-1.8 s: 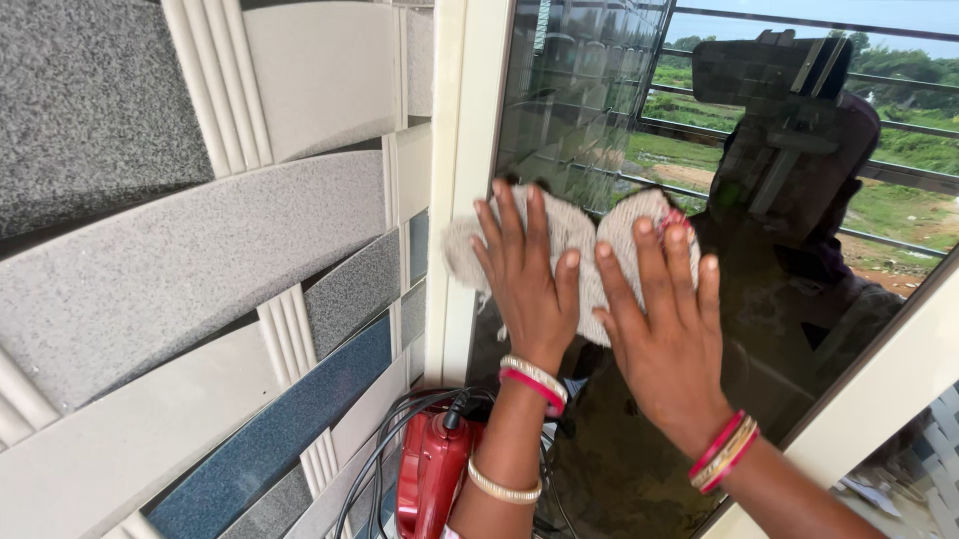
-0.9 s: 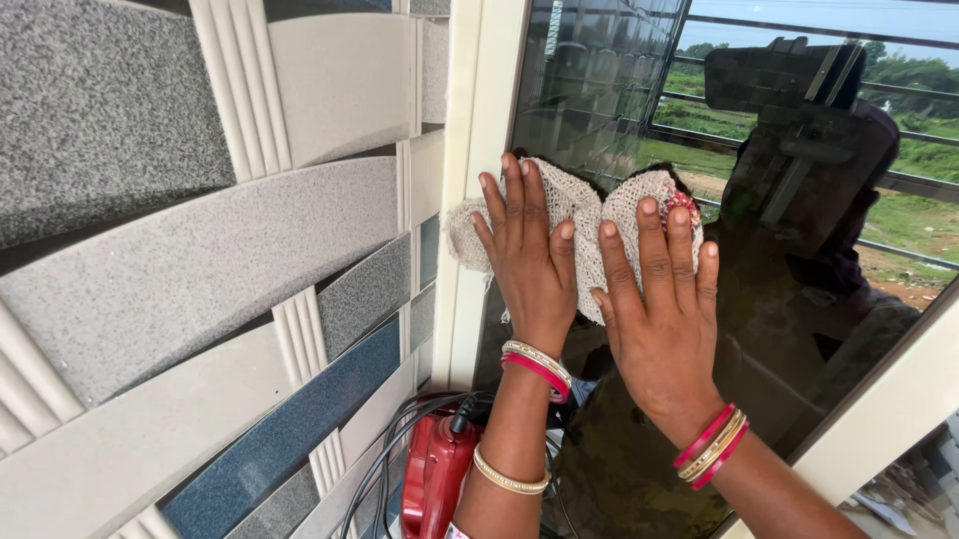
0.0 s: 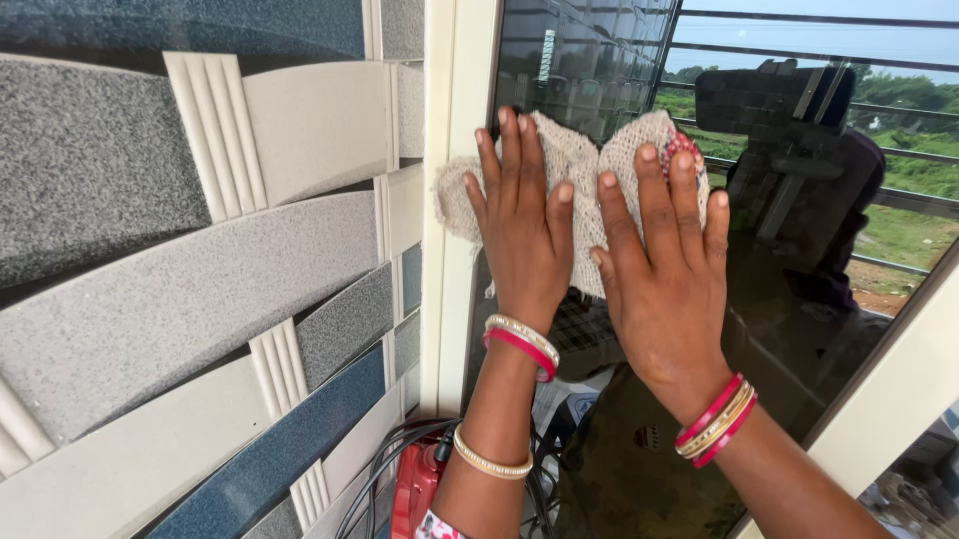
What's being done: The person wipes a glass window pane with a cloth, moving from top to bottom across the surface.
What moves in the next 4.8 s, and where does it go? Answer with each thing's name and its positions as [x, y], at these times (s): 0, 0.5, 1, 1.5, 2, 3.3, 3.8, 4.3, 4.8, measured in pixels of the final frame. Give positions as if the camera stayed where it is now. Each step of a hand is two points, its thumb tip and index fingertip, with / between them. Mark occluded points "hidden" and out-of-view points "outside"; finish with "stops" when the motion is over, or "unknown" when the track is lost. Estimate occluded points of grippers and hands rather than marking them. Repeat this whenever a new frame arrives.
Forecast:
beige knitted cloth: [575, 198] [565, 248] [563, 258] [573, 249] [571, 344] [609, 390] [631, 315] [664, 279] [651, 379]
left hand: [566, 179]/[524, 121] [556, 231]/[519, 178] [553, 245]/[514, 193] [552, 246]/[512, 197] [559, 334]/[520, 285] [607, 391]/[571, 338] [625, 329]/[583, 265] [662, 289]/[614, 220] [658, 384]/[617, 326]
right hand: [602, 251]/[607, 180] [592, 298]/[595, 233] [593, 314]/[593, 246] [602, 298]/[601, 234] [596, 388]/[592, 331] [632, 432]/[634, 380] [657, 365]/[677, 304] [701, 330]/[716, 266] [688, 421]/[691, 368]

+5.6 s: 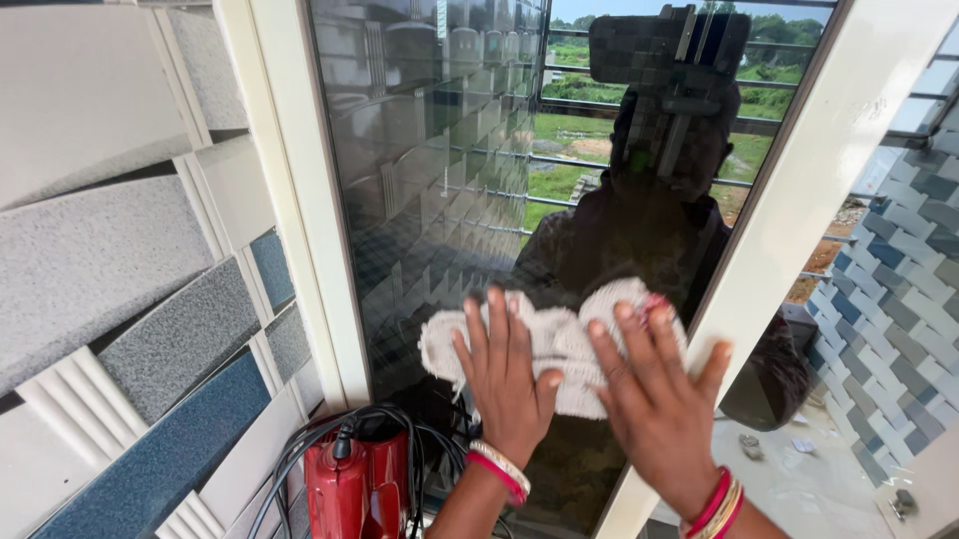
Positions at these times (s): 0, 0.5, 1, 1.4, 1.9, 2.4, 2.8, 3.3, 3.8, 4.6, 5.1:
beige knitted cloth: [554, 347] [557, 400] [601, 280] [562, 470] [598, 316] [572, 461] [608, 354] [576, 471] [584, 449] [585, 462] [651, 372]
left hand: [556, 367]/[513, 302] [575, 420]/[552, 361] [611, 317]/[573, 241] [564, 489]/[547, 448] [601, 347]/[568, 277] [576, 477]/[560, 435] [614, 385]/[585, 323] [584, 485]/[570, 443] [594, 480]/[577, 437] [603, 492]/[585, 443] [670, 436]/[650, 375]
right hand: [597, 383]/[596, 327] [592, 434]/[596, 381] [645, 320]/[665, 254] [607, 499]/[591, 462] [647, 355]/[657, 301] [622, 486]/[611, 457] [660, 390]/[668, 347] [633, 497]/[616, 468] [641, 484]/[631, 455] [636, 493]/[629, 472] [719, 412]/[712, 381]

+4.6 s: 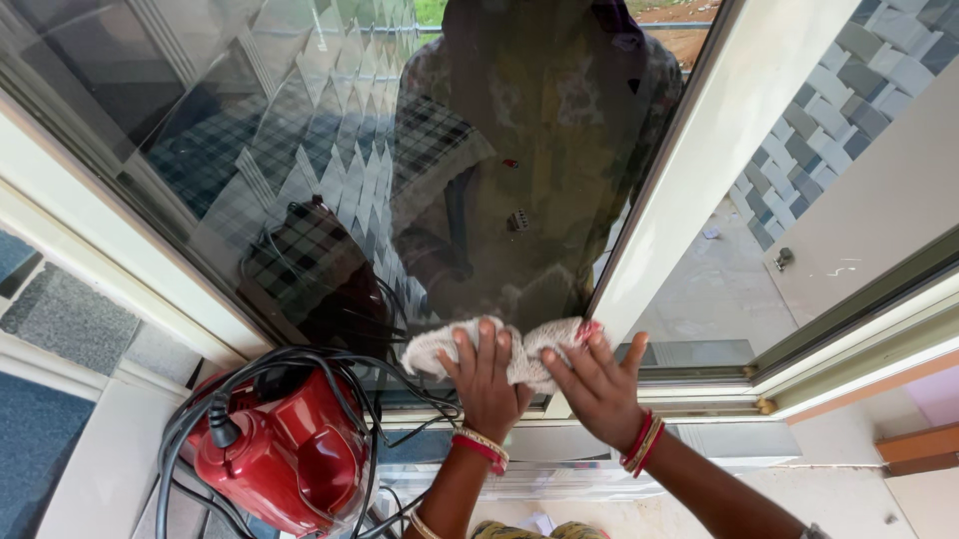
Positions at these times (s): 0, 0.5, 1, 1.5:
beige knitted cloth: [503, 352] [546, 247] [527, 398] [680, 437]
left hand: [528, 374]/[502, 332] [577, 314]/[544, 250] [549, 430]/[528, 393] [675, 496]/[657, 426]
right hand: [558, 369]/[546, 353] [626, 272]/[613, 241] [568, 424]/[553, 396] [691, 483]/[691, 433]

